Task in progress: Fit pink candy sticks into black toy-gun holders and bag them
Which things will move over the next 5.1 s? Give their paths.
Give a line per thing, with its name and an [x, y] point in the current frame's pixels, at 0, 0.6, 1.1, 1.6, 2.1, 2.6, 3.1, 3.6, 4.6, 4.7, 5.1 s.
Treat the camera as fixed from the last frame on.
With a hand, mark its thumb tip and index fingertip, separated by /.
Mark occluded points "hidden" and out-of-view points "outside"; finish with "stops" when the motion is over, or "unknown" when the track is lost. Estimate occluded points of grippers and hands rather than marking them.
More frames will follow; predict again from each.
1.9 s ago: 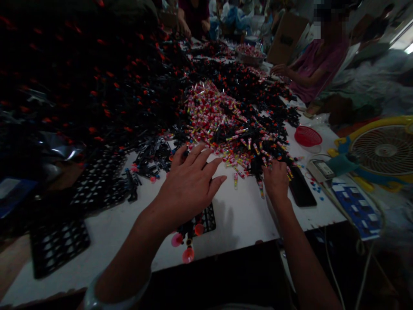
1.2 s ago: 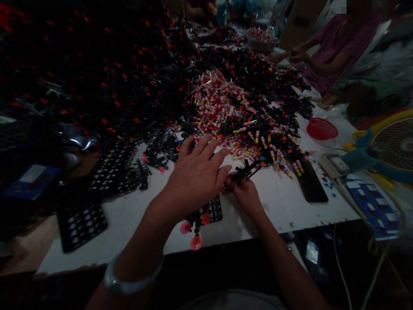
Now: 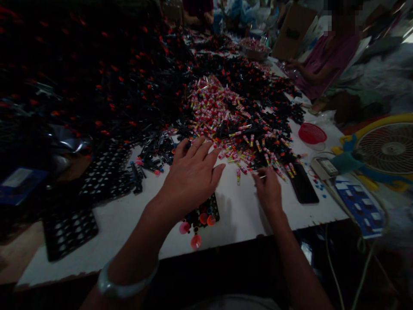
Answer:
black toy gun: [261, 167] [257, 182] [245, 196] [216, 209] hidden hidden hidden hidden hidden hidden hidden
black toy gun: hidden hidden hidden [254, 186] [247, 178] [237, 180] [213, 197] hidden hidden hidden hidden
black toy gun: hidden hidden hidden hidden hidden [253, 177] [253, 177] [251, 190] [214, 194] hidden hidden
left hand: [225, 167]/[225, 153] [241, 183]/[227, 154] [232, 177]/[228, 155] [235, 179]/[228, 157] [226, 172]/[222, 153] [222, 168]/[220, 153] [228, 171]/[220, 149] [226, 170]/[221, 152] [229, 171]/[221, 150] [231, 173]/[220, 149] [228, 169]/[220, 152]
right hand: [253, 178]/[256, 174] [258, 190]/[261, 194] [221, 208]/[226, 203] [216, 211]/[210, 207] [261, 180]/[258, 178] [222, 191]/[225, 186] [214, 189]/[211, 185] [252, 205]/[257, 200] [212, 195]/[209, 182] unknown

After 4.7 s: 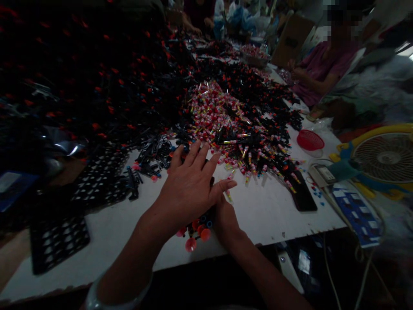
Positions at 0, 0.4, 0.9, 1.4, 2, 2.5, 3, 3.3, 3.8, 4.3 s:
black toy gun: hidden hidden [247, 153] [244, 162] [233, 192] [222, 202] [218, 207] stops
black toy gun: hidden hidden hidden hidden hidden hidden [235, 150] [242, 164] [232, 212] [222, 219]

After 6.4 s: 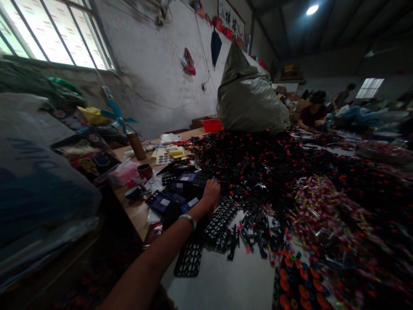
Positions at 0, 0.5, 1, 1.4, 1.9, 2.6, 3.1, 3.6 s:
clear plastic bag: [218, 183] [227, 161] [234, 205] [241, 216] [268, 207] [291, 197] [299, 221] [309, 248]
left hand: [222, 188]/[220, 187] [228, 156]/[230, 158] [270, 215]/[258, 219] [282, 235]/[268, 239] [286, 220]/[280, 221] [277, 191]/[276, 191] [276, 234]/[276, 242] [276, 280]/[280, 285]

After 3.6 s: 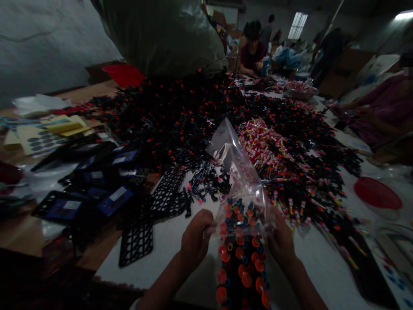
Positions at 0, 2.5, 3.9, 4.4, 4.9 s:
black rack filled with toy guns: [241, 257] outside hidden hidden hidden
clear plastic bag: [240, 185] [227, 270] outside hidden hidden
left hand: [212, 224]/[217, 225] outside outside unknown
right hand: [264, 221]/[256, 207] outside outside unknown

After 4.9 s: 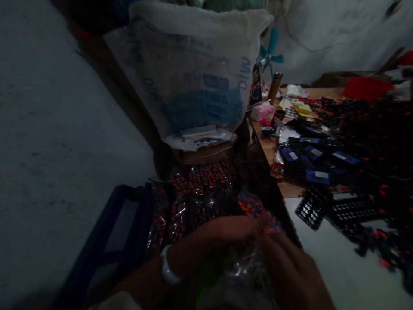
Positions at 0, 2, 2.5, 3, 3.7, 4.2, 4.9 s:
black rack filled with toy guns: [255, 226] hidden [193, 246] hidden hidden hidden hidden
clear plastic bag: [247, 254] hidden [192, 248] hidden hidden hidden hidden
black perforated rack: [354, 205] [354, 205] [354, 205] [354, 205] [385, 207] outside outside
right hand: [276, 263]/[257, 243] [266, 267]/[259, 265] [265, 265]/[258, 264] [296, 272]/[287, 259] outside outside outside

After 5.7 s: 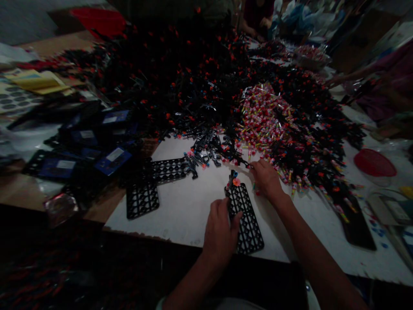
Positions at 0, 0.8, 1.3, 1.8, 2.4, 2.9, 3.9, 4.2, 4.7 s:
black toy gun: [240, 160] [245, 185] [246, 178] stops
black toy gun: hidden hidden [274, 162] [245, 196] [255, 192] stops
black toy gun: hidden hidden hidden hidden [287, 166] [265, 168] [253, 173] stops
black toy gun: hidden hidden hidden hidden hidden hidden [264, 185] [250, 208] [250, 198]
left hand: [237, 212]/[230, 197] [231, 202]/[232, 186] [237, 200]/[235, 181] [230, 195]/[235, 182] [236, 199]/[235, 181] [235, 200]/[235, 181] [240, 206]/[237, 182] [236, 204]/[236, 183] [237, 201]/[236, 180]
right hand: [254, 170]/[250, 167] [234, 192]/[233, 190] [256, 173]/[260, 174] [235, 195]/[234, 192] [273, 179]/[274, 177] [250, 178]/[248, 176] [246, 197]/[246, 197] [240, 201]/[237, 199] [294, 161]/[290, 157]

